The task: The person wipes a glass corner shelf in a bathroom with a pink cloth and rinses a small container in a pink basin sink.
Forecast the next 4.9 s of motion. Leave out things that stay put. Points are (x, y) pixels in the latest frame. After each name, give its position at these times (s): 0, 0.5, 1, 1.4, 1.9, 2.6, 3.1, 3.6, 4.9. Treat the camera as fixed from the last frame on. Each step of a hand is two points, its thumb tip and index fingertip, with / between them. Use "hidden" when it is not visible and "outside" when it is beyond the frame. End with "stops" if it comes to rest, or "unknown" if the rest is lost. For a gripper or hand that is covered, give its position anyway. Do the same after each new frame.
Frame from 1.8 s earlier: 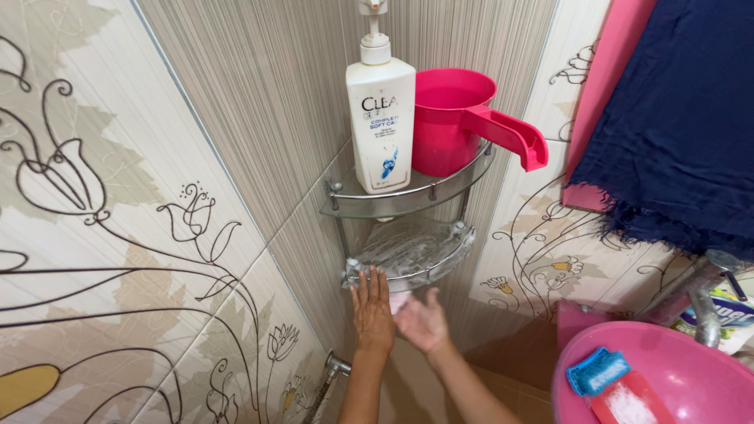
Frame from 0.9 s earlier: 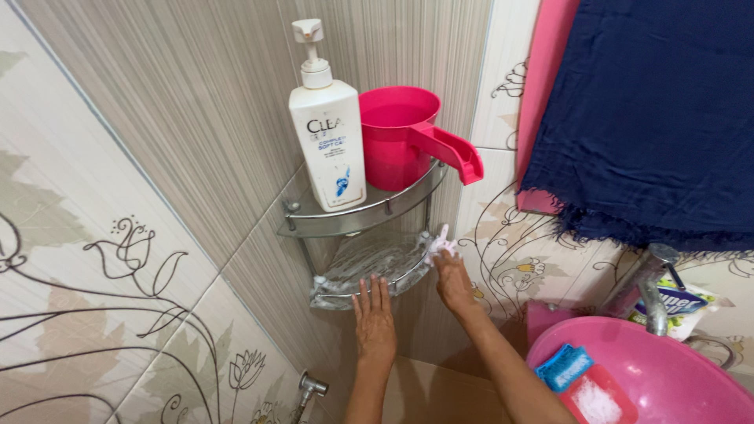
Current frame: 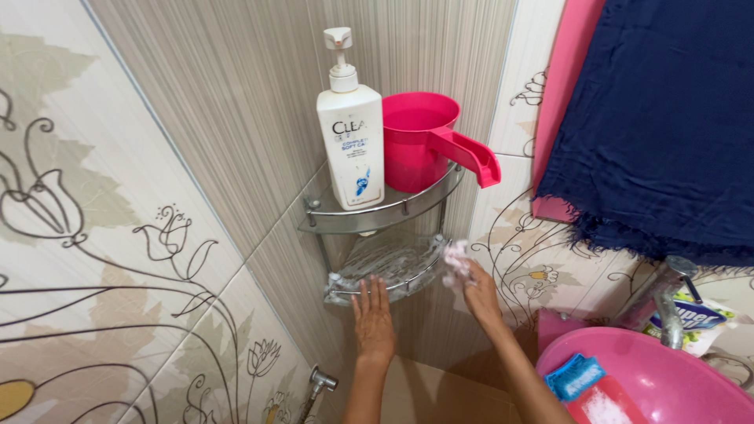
small pale pink cloth: (456, 261) (374, 255) (389, 267) (371, 267) (411, 272) (601, 355) (618, 418) (607, 409) hidden
left hand: (379, 321)/(379, 279) (355, 322)/(352, 286) (358, 323)/(354, 287) (360, 327)/(356, 287) (381, 336)/(368, 289) (549, 373)/(560, 330) (602, 407)/(607, 365) outside/(576, 371) (418, 126)/(419, 114)
right hand: (462, 274)/(449, 257) (370, 275)/(366, 264) (395, 272)/(392, 270) (374, 280)/(370, 267) (413, 283)/(416, 274) (609, 367)/(609, 355) outside/(628, 413) outside (458, 112)/(442, 101)

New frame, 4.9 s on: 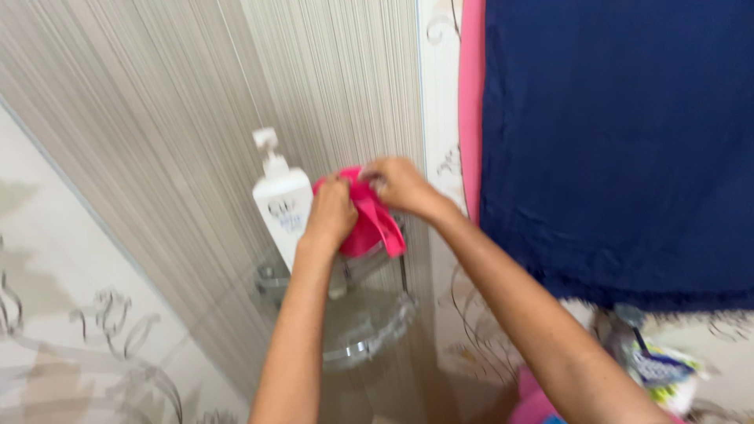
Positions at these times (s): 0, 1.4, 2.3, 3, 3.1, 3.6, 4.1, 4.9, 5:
left hand: (346, 200)/(348, 189) (361, 203)/(357, 195) (373, 191)/(351, 164) (378, 198)/(353, 175) (378, 198)/(356, 183) (379, 196)/(366, 199) (359, 178)/(344, 153) (349, 174)/(343, 168) (347, 176)/(343, 170)
right hand: (377, 187)/(363, 179) (366, 214)/(365, 213) (341, 161)/(345, 167) (336, 169)/(343, 181) (336, 170)/(344, 180) (342, 169)/(349, 186) (373, 177)/(340, 135) (360, 186)/(357, 167) (361, 189)/(356, 172)

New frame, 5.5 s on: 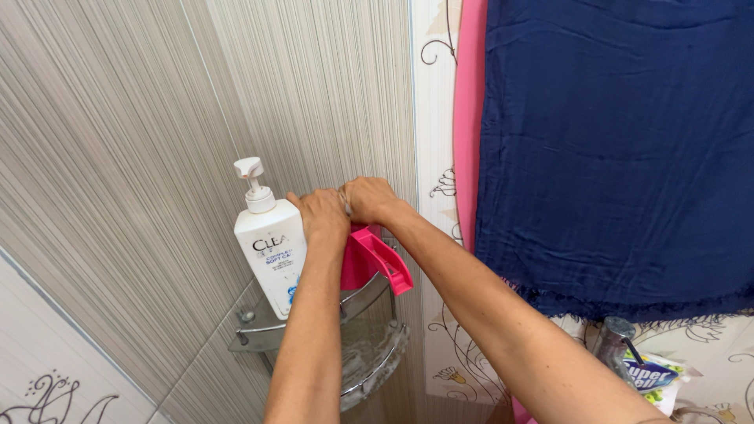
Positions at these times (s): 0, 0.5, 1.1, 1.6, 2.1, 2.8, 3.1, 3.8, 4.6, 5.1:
grey-brown rag: (345, 201) (347, 194) (396, 169) (483, 270) (434, 363) (399, 408) (387, 409) outside outside outside
left hand: (332, 211)/(329, 214) (338, 208)/(335, 206) (381, 160)/(381, 148) (459, 262)/(465, 229) (413, 356)/(400, 349) (356, 413)/(354, 407) outside (366, 423)/outside outside outside/(352, 415)
right hand: (347, 211)/(347, 205) (352, 202)/(353, 195) (390, 177)/(405, 165) (484, 288)/(503, 291) (452, 339)/(464, 363) (429, 359)/(428, 368) (432, 358)/(431, 369) (414, 377)/(412, 386) (429, 377)/(438, 377) outside

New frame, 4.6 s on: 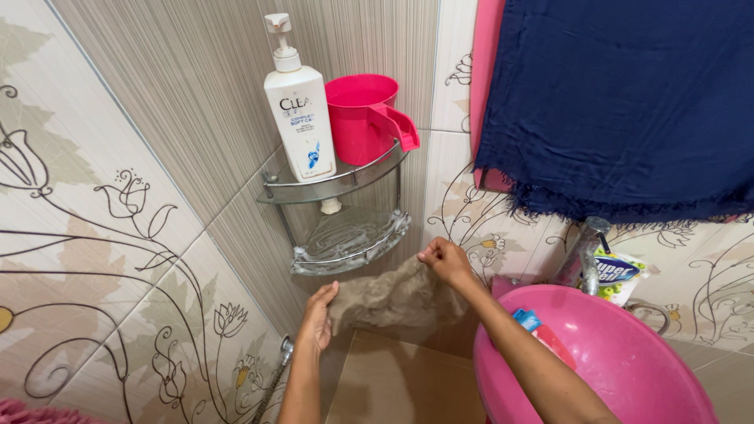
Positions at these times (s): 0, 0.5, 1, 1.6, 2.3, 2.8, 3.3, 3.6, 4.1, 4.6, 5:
grey-brown rag: (395, 299) (365, 321) (375, 327) (351, 319) (353, 273) (355, 257) (355, 269) (357, 267) (360, 267) (354, 267) (353, 265)
left hand: (335, 286)/(340, 288) (355, 290)/(354, 276) (360, 295)/(360, 289) (338, 309)/(351, 291) (310, 254)/(308, 248) (323, 219)/(318, 213) (346, 238)/(337, 225) (343, 237)/(330, 224) (341, 245)/(326, 234) (344, 263)/(337, 257) (334, 262)/(336, 262)
right hand: (422, 255)/(429, 256) (373, 305)/(375, 292) (366, 302)/(373, 308) (373, 325)/(363, 280) (376, 247)/(382, 243) (368, 203)/(372, 199) (348, 236)/(352, 218) (341, 233)/(348, 218) (339, 242)/(334, 224) (350, 255)/(332, 248) (352, 247)/(344, 245)

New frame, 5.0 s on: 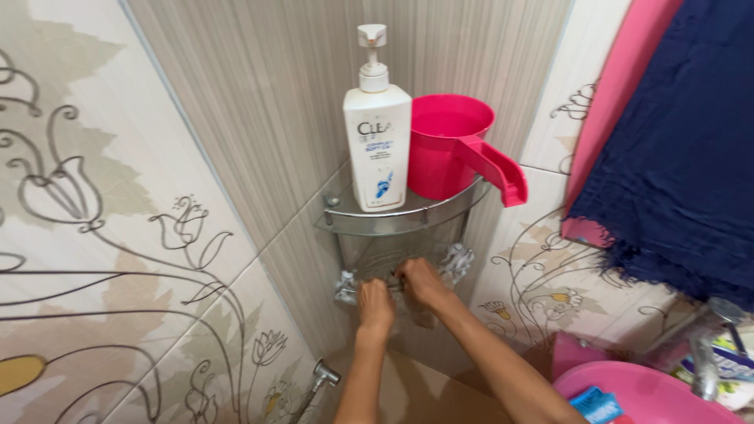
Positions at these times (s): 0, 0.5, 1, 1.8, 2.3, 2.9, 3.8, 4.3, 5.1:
grey-brown rag: (404, 299) (371, 286) (379, 291) (366, 309) (392, 291) (449, 249) (444, 264) (496, 252) (443, 279)
left hand: (383, 292)/(385, 291) (353, 301)/(335, 280) (352, 309)/(331, 284) (343, 304)/(335, 285) (421, 281)/(421, 257) (456, 270)/(449, 249) (454, 294)/(446, 265) (474, 305)/(472, 288) (425, 271)/(431, 256)
right hand: (406, 279)/(397, 275) (345, 287)/(340, 274) (344, 293)/(345, 285) (357, 281)/(360, 280) (433, 280)/(439, 269) (453, 257)/(452, 249) (441, 261)/(442, 249) (516, 256)/(513, 254) (455, 282)/(459, 269)

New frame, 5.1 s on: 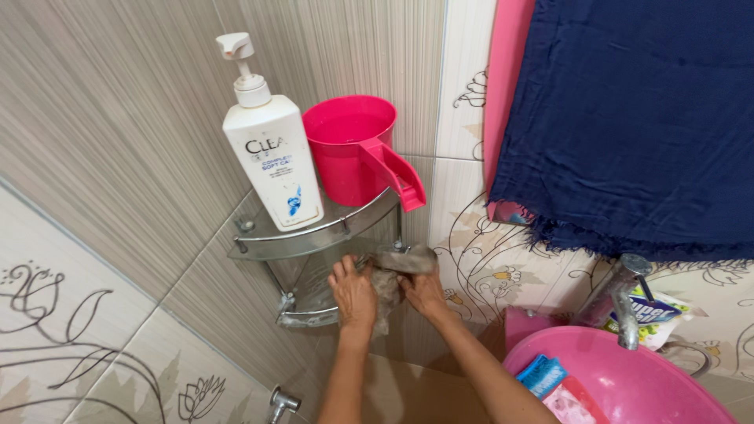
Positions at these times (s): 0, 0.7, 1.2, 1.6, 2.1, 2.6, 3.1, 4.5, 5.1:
grey-brown rag: (388, 280) (392, 280) (378, 296) (372, 299) (361, 307) (323, 322) (296, 329) (284, 295) (280, 332)
left hand: (365, 277)/(369, 261) (391, 274)/(391, 256) (397, 290)/(391, 258) (368, 309)/(373, 274) (338, 323)/(342, 313) (300, 350)/(299, 335) (275, 350)/(268, 343) (292, 331)/(270, 324) (301, 362)/(297, 360)
right hand: (402, 280)/(405, 265) (417, 294)/(408, 265) (411, 301)/(408, 266) (393, 323)/(386, 285) (366, 333)/(372, 308) (331, 349)/(335, 315) (295, 350)/(297, 328) (283, 330)/(286, 323) (307, 360)/(295, 320)

